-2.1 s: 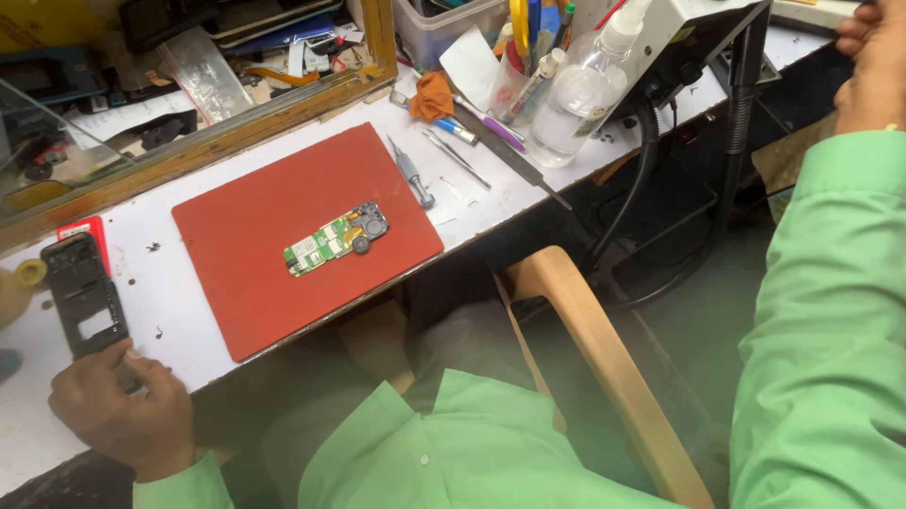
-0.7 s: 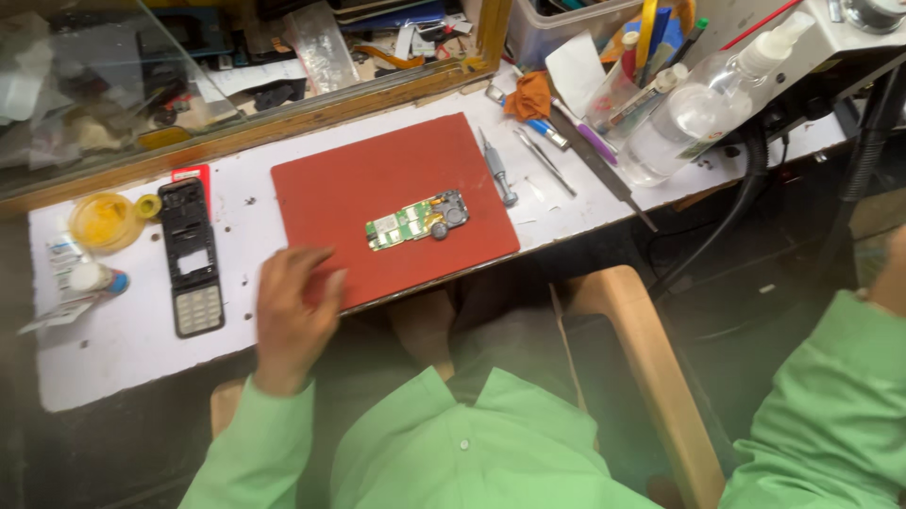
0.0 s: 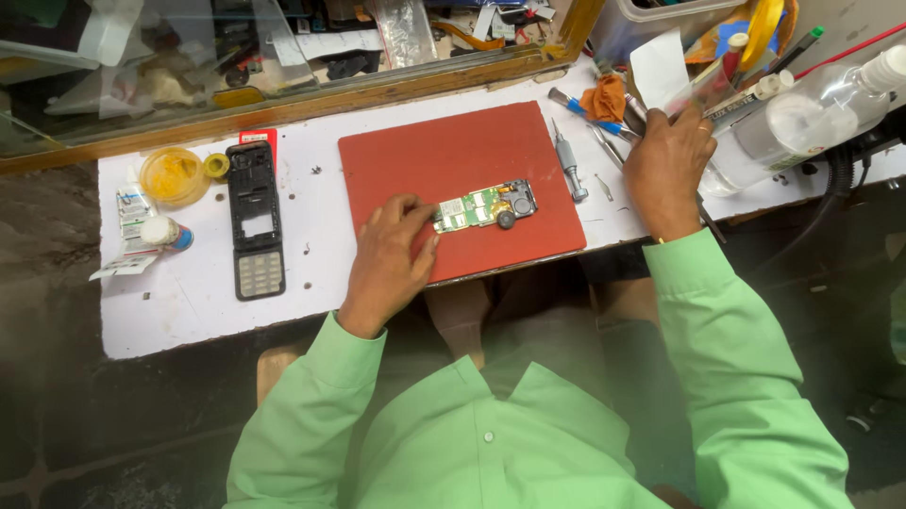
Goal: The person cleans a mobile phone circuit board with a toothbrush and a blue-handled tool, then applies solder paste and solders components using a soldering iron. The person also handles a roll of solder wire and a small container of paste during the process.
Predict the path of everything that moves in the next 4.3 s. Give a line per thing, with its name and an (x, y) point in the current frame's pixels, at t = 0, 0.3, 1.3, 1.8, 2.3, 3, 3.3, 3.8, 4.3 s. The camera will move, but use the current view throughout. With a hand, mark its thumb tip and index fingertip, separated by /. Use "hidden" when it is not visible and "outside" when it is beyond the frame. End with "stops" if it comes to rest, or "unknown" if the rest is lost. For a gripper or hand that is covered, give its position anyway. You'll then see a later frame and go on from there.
white and purple toothbrush: (644, 113) (644, 114) (639, 152) (639, 152) (656, 99) (685, 12) outside outside outside
right hand: (640, 141)/(649, 122) (648, 131)/(650, 126) (668, 114)/(661, 106) (616, 75)/(612, 53) (590, 83)/(590, 67) (589, 70)/(597, 55) outside outside outside

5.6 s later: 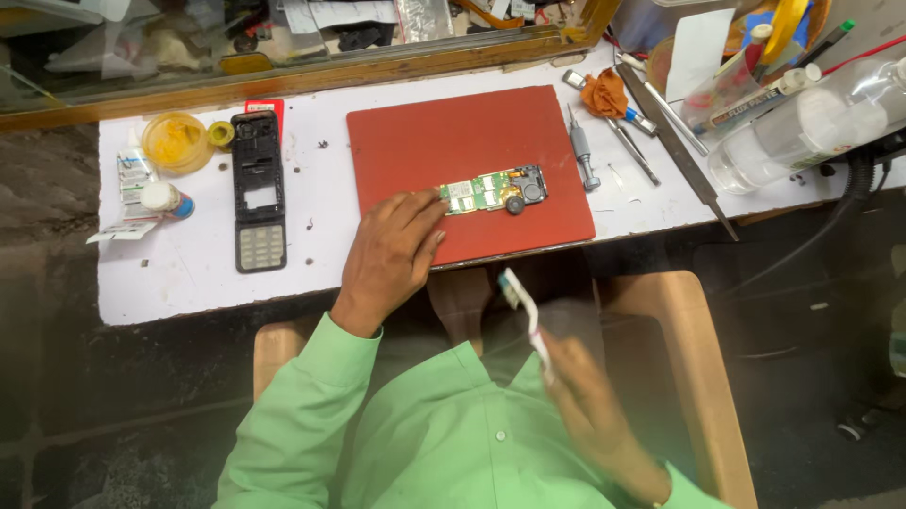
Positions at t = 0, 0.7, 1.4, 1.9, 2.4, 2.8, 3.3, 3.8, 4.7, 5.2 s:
white and purple toothbrush: (535, 328) (485, 252) (485, 258) (480, 254) (482, 256) (482, 263) (469, 247) (468, 253) (497, 213) (492, 213)
left hand: (441, 233)/(444, 205) (437, 233)/(443, 207) (437, 233)/(443, 208) (437, 233)/(443, 208) (437, 233)/(443, 208) (435, 235)/(440, 204) (433, 235)/(431, 195) (432, 233)/(430, 194) (433, 230)/(444, 211) (434, 232)/(444, 212)
right hand: (544, 375)/(534, 334) (507, 309)/(494, 260) (499, 313)/(491, 265) (492, 308)/(484, 260) (491, 310)/(485, 263) (491, 322)/(485, 273) (482, 307)/(472, 256) (478, 314)/(472, 263) (535, 242)/(501, 216) (518, 248)/(495, 217)

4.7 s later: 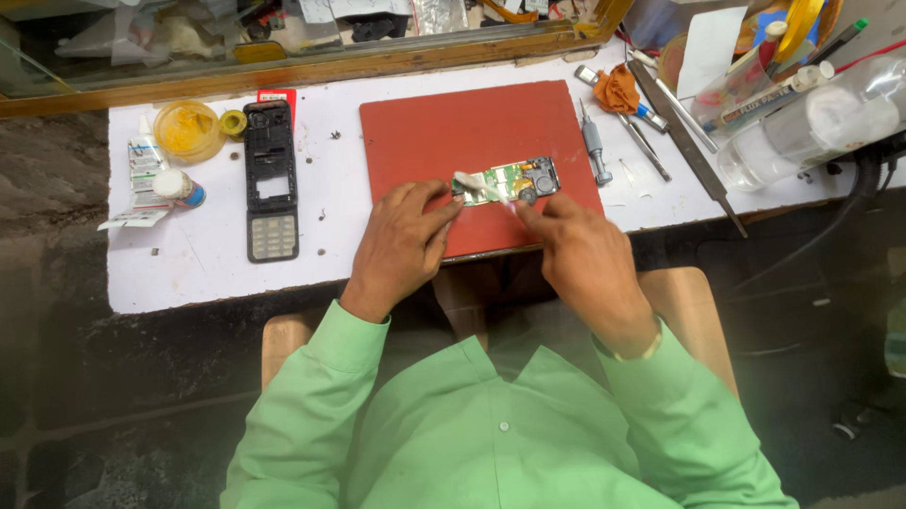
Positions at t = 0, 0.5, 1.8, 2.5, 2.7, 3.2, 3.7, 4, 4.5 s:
white and purple toothbrush: (510, 206) (504, 206) (527, 218) (510, 250) (491, 229) (486, 223) (488, 230) (493, 261) (491, 252)
right hand: (549, 235)/(515, 209) (532, 241)/(509, 210) (541, 265)/(532, 224) (523, 298)/(512, 255) (509, 279)/(496, 237) (501, 276)/(494, 233) (502, 282)/(495, 238) (505, 317)/(500, 269) (505, 304)/(494, 258)

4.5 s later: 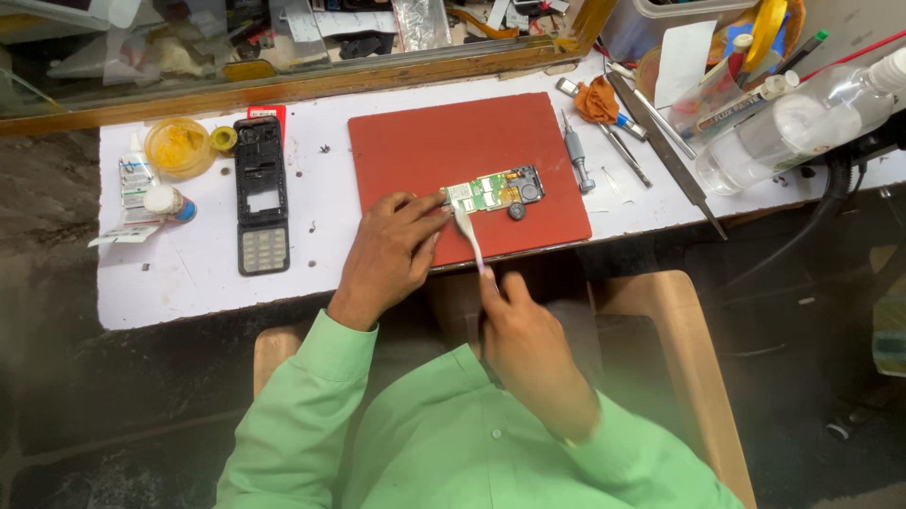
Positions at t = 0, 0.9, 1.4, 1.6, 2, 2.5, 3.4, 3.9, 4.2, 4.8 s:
white and purple toothbrush: (480, 260) (651, 117) (639, 164) (639, 164) (639, 164) (639, 164) (639, 164) (639, 164) (668, 164) (642, 141)
blue-handled double-ended brush: (612, 115) (612, 115) (610, 109) (605, 107) (612, 98) (621, 48) (634, 179) (656, 277) (698, 239) (555, 378)
crumpled orange cloth: (596, 100) (596, 100) (596, 100) (596, 100) (600, 78) (590, 80) stops
right hand: (495, 312)/(483, 266) (646, 141)/(654, 125) (620, 122)/(612, 104) (619, 117)/(607, 96) (620, 109)/(619, 72) (634, 66)/(680, 5) (669, 163)/(701, 122) (620, 251)/(656, 227) (665, 209)/(696, 190) (566, 316)/(558, 345)

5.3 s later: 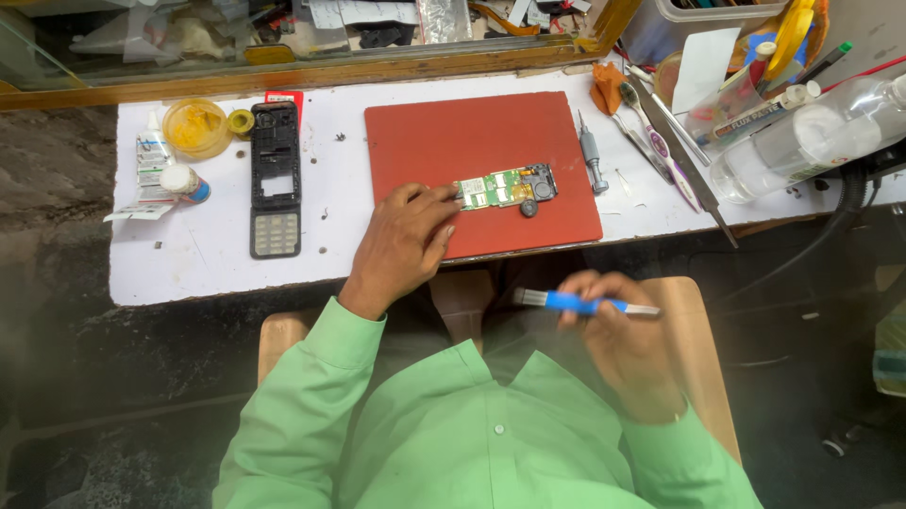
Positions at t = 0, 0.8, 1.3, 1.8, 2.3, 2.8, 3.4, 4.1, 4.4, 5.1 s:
blue-handled double-ended brush: (580, 304) (512, 256) (514, 244) (548, 229) (513, 263) (499, 262) stops
left hand: (449, 229)/(456, 206) (450, 230)/(456, 210) (450, 229)/(456, 206) (461, 212)/(457, 178) (455, 216)/(455, 185) stops
right hand: (599, 309)/(588, 307) (499, 245)/(494, 230) (504, 234)/(498, 219) (535, 221)/(531, 211) (497, 252)/(504, 237) (484, 251)/(489, 236) stops

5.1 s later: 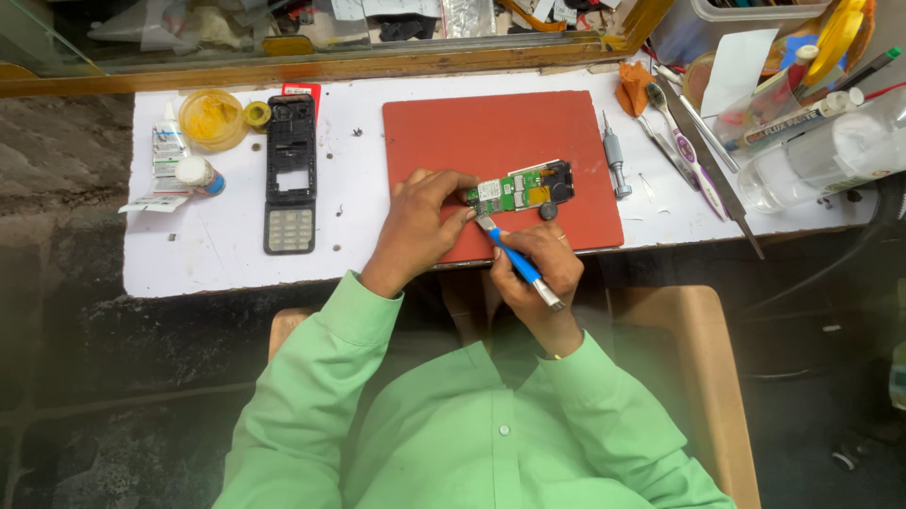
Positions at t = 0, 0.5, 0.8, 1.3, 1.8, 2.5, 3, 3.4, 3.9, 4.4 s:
blue-handled double-ended brush: (520, 262) (525, 260) (550, 254) (551, 282) (565, 270) (539, 248) stops
right hand: (501, 247)/(508, 236) (505, 246)/(511, 235) (529, 243)/(532, 245) (555, 289)/(551, 250) (552, 270)/(542, 251) (522, 242)/(518, 226) stops

